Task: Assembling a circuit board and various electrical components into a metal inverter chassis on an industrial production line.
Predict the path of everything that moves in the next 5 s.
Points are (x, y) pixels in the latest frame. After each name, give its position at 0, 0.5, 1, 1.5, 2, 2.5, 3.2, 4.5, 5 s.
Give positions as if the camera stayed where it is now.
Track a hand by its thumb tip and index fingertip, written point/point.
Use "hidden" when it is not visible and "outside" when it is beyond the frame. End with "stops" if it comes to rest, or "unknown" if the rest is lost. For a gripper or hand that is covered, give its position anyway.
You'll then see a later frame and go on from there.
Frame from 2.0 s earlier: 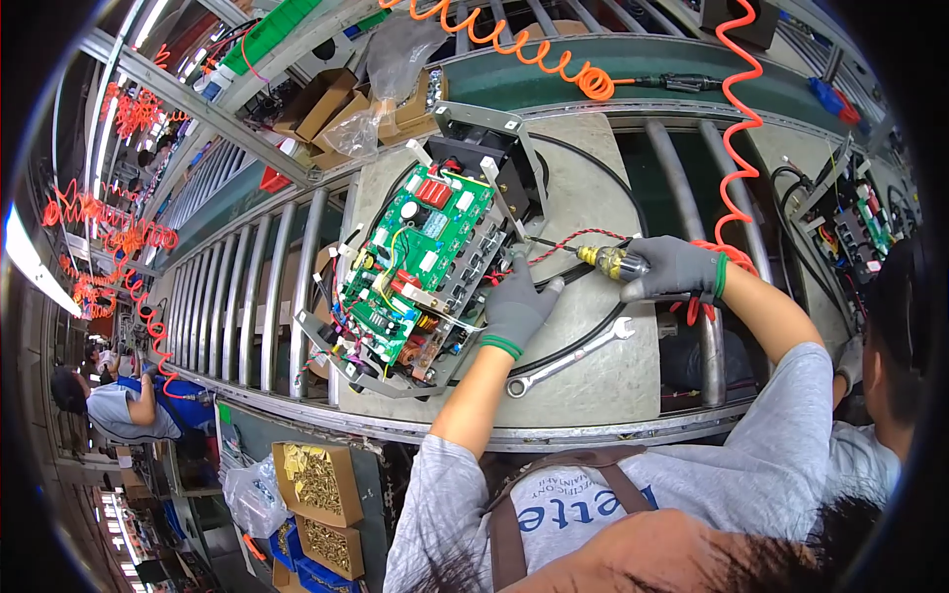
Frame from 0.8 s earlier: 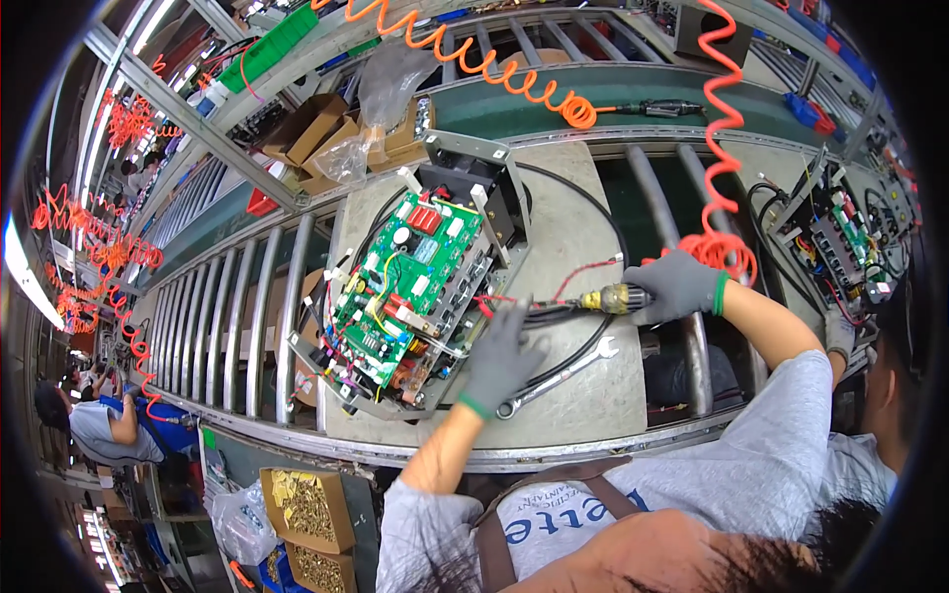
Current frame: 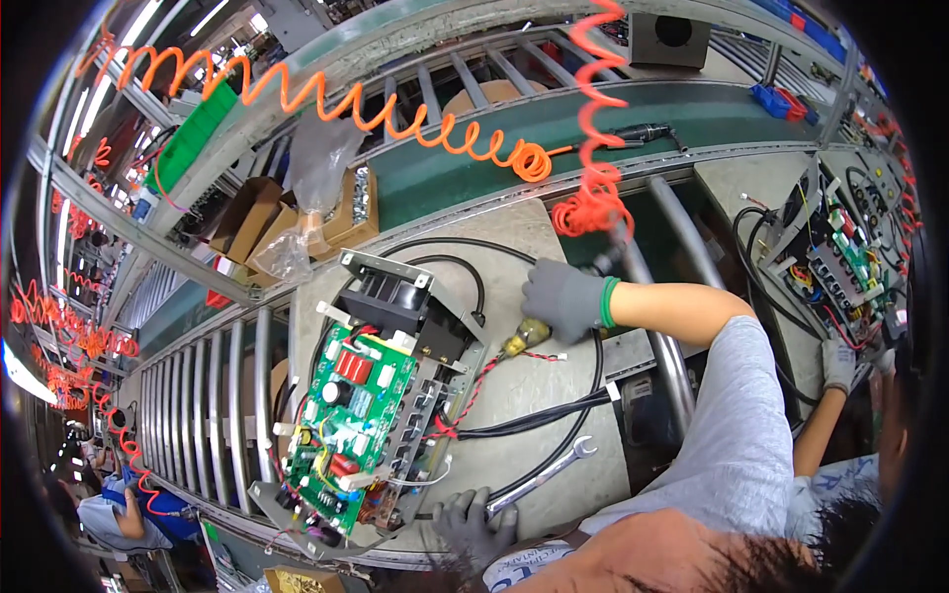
gray and yellow pneumatic screwdriver: (549, 317) (567, 366) stops
black right-angle pneumatic wrench: (644, 133) (644, 133) (633, 137) (444, 156) (376, 290) (547, 503) (520, 515) (491, 524) (489, 524)
left hand: (513, 508)/(486, 490) (513, 509)/(485, 491) (513, 507)/(495, 491) (518, 497)/(490, 481) (523, 503)/(478, 485) (555, 538)/(549, 514) (412, 519)/(377, 503) (420, 505)/(393, 489) (417, 504)/(395, 492)
right hand: (562, 324)/(547, 311) (510, 140)/(520, 129) (549, 146)/(546, 140) (456, 45)/(457, 29) (213, 49)/(216, 31) (506, 586)/(496, 571) (496, 546)/(519, 517) (480, 557)/(499, 524) (481, 554)/(500, 526)

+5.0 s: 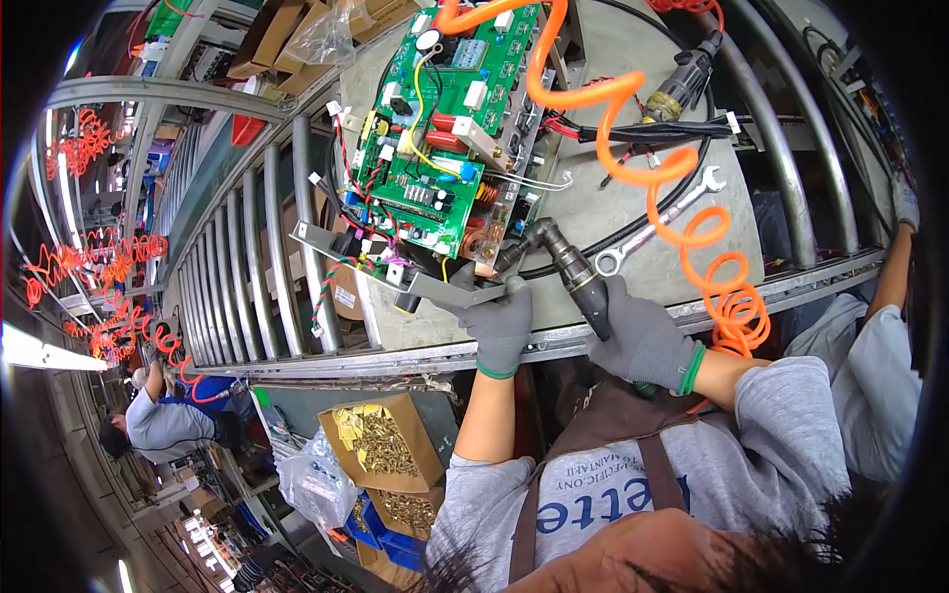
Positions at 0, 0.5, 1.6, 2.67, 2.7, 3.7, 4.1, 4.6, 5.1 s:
black right-angle pneumatic wrench: (595, 305) (596, 305) (599, 301) (598, 299) (598, 300) (605, 312) (705, 321) (515, 450) (485, 398)
left hand: (511, 279)/(483, 264) (509, 277)/(483, 265) (506, 280)/(478, 266) (503, 279)/(468, 267) (504, 278)/(468, 266) (498, 266)/(469, 250) (556, 352)/(504, 328) (513, 420)/(496, 413) (499, 372)/(476, 364)
right hand: (598, 338)/(616, 298) (601, 339)/(617, 299) (597, 331)/(611, 288) (597, 330)/(611, 292) (598, 329)/(611, 290) (593, 331)/(609, 285) (692, 320)/(684, 286) (708, 222)/(697, 205) (681, 210)/(675, 206)

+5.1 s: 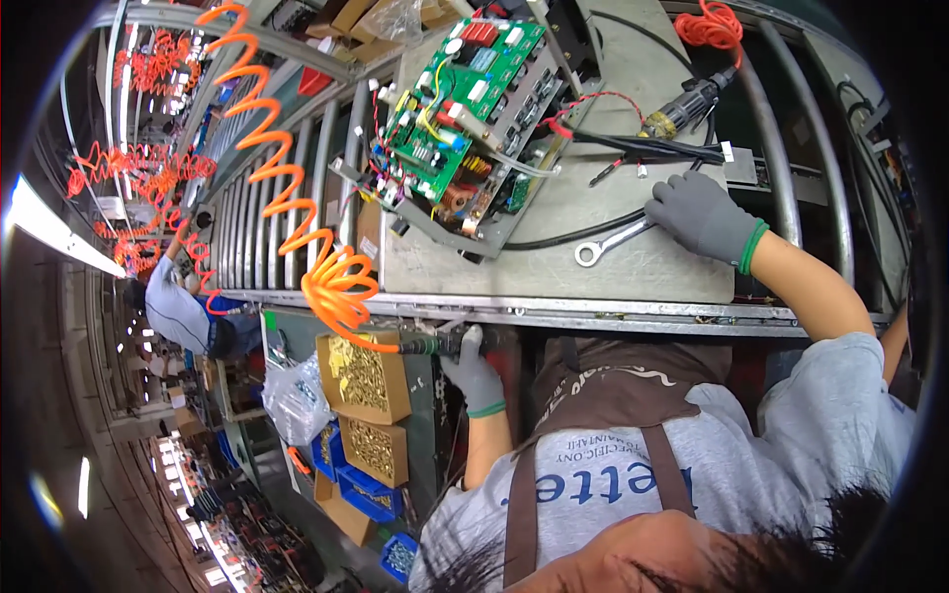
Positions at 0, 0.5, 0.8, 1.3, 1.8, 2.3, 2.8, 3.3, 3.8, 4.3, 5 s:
gray and yellow pneumatic screwdriver: (684, 108) (684, 108) (684, 108) (684, 108) (684, 108) (684, 108) (674, 118) (635, 47) (712, 134) (652, 230) (634, 224)
silver combination wrench: (638, 228) (602, 251) (568, 242) (559, 249) (556, 263) (566, 266) (669, 101) (619, 29) (722, 114) (679, 233) (855, 237)
inverter chassis with green circuit board: (469, 126) (469, 126) (469, 126) (469, 117) (456, 115) (453, 121) (416, 130) (341, 185) (258, 208) stops
gray square pallet board: (560, 160) (560, 160) (560, 160) (560, 160) (560, 160) (560, 160) (515, 177) (433, 218) (326, 219) stops
left hand: (478, 329)/(461, 318) (500, 340)/(490, 338) (506, 265)/(466, 242) (506, 237)/(466, 216) (506, 240)/(454, 222) (509, 233)/(465, 216) (501, 226)/(465, 221) (408, 233)/(393, 231) (524, 125)/(478, 121) (653, 280)/(653, 256) (640, 281)/(639, 263)
right hand: (668, 220)/(663, 215) (631, 265)/(628, 251) (574, 267)/(572, 250) (557, 288)/(551, 274) (559, 291)/(567, 296) (531, 262)/(537, 268) (691, 124)/(667, 98) (687, 66)/(698, 54) (731, 174)/(725, 150) (675, 223)/(640, 209) (858, 247)/(858, 247)

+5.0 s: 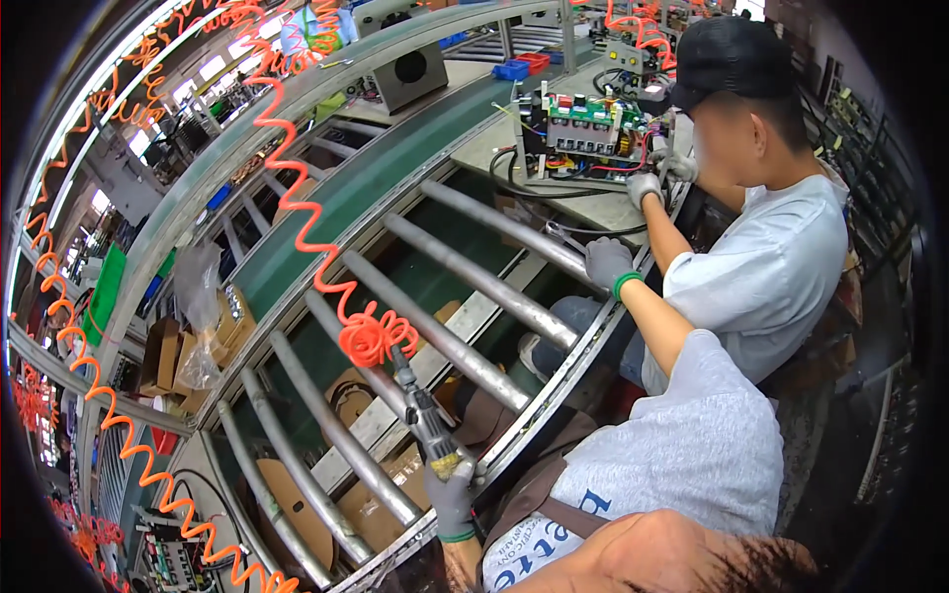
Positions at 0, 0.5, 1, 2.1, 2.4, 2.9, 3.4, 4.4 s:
gray and yellow pneumatic screwdriver: (432, 436) (435, 435) (435, 437) (395, 481) (430, 477) (448, 470) (404, 486) (457, 374)
silver combination wrench: (586, 252) (598, 215) (600, 209) (471, 339) (458, 362) (556, 407) (461, 365) (493, 273)
inverter chassis with green circuit board: (590, 130) (590, 130) (590, 130) (476, 250) (468, 262) (414, 334) (369, 352) (367, 312)
gray square pallet board: (571, 156) (571, 156) (571, 156) (519, 267) (511, 268) (430, 352) stops
left hand: (469, 463)/(459, 453) (468, 462)/(455, 452) (470, 464)/(450, 453) (450, 498)/(419, 480) (497, 483)/(449, 469) (510, 461)/(449, 455) (471, 466)/(408, 480) (504, 398)/(470, 393)
right hand: (591, 256)/(593, 254) (604, 221)/(604, 212) (611, 217)/(609, 214) (489, 351)/(484, 335) (468, 378)/(459, 360) (561, 409)/(543, 418) (452, 391)/(445, 381) (482, 277)/(475, 272)

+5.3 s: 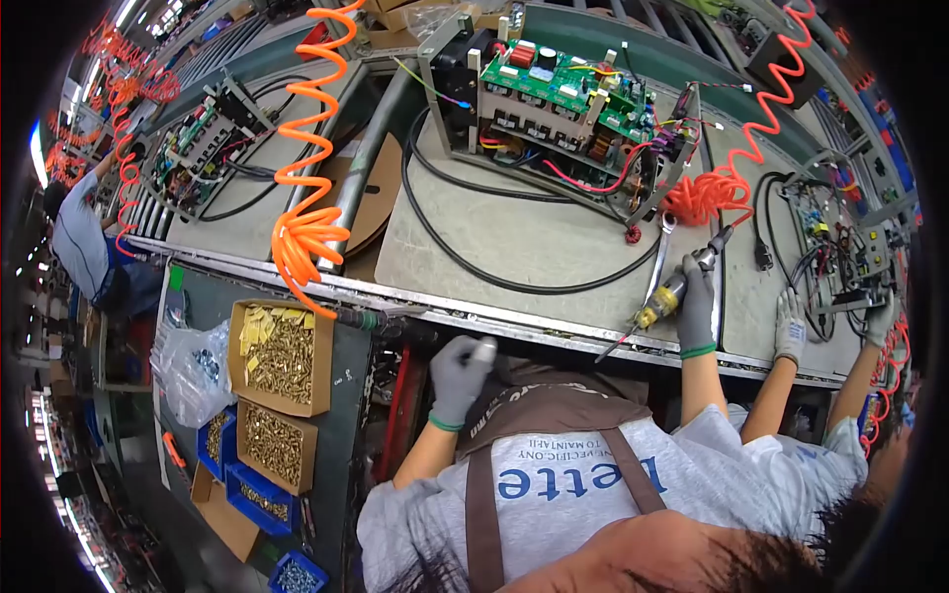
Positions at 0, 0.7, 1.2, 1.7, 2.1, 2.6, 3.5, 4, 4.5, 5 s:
black right-angle pneumatic wrench: (397, 328) (406, 323) (546, 312) (534, 298) (548, 256) (573, 248) (574, 246) (584, 251) stops
left hand: (492, 347)/(486, 344) (448, 345)/(436, 342) (539, 355)/(531, 298) (552, 292)/(557, 280) (566, 246)/(563, 243) (603, 256)/(579, 235) (597, 260)/(572, 235) (600, 264)/(574, 243) stops
right hand: (688, 258)/(681, 263) (694, 276)/(717, 263) (518, 348)/(512, 290) (607, 289)/(606, 263) (647, 179)/(641, 180) (632, 190)/(626, 178) (633, 197)/(626, 181) (632, 192)/(625, 182) (631, 185)/(625, 183) (630, 182)/(626, 182)

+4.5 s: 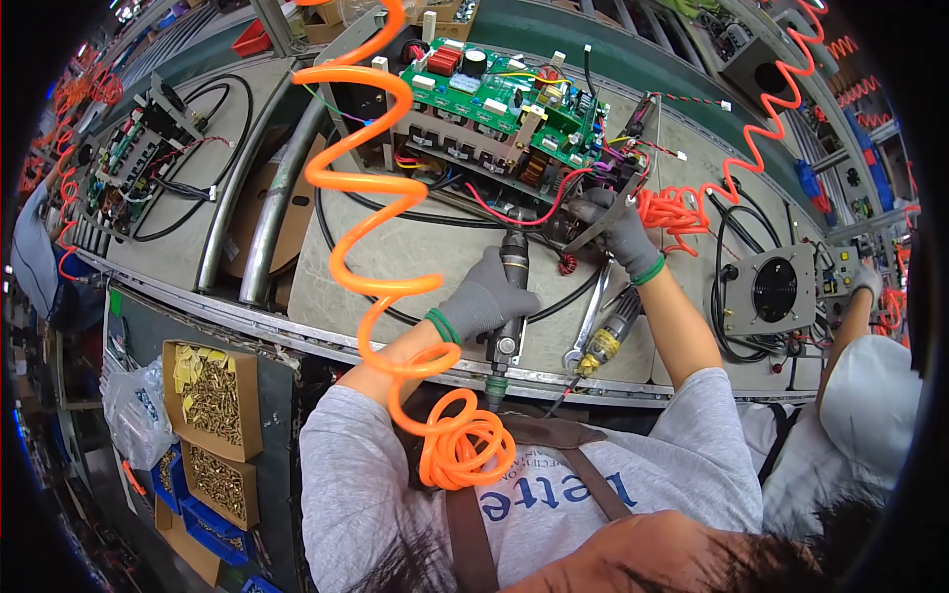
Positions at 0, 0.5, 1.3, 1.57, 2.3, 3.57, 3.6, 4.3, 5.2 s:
black right-angle pneumatic wrench: (510, 294) (510, 295) (512, 291) (465, 305) (350, 440) (329, 383) (329, 383) hidden hidden
inverter chassis with green circuit board: (497, 126) (493, 128) (497, 124) (489, 124) (492, 131) (488, 125) (483, 124) (481, 123) (430, 167)
left hand: (533, 303)/(506, 273) (535, 305)/(503, 271) (538, 303)/(503, 266) (504, 308)/(481, 284) (336, 403)/(350, 394) (384, 215)/(381, 197) (379, 199)/(373, 182) (399, 168)/(390, 163) (378, 156)/(376, 143)
right hand: (576, 208)/(570, 204) (574, 205)/(571, 203) (572, 207)/(571, 208) (573, 201)/(573, 207) (603, 218)/(590, 209) (572, 240)/(579, 206) (570, 241)/(577, 208) (567, 238)/(580, 197) (451, 363)/(476, 312)

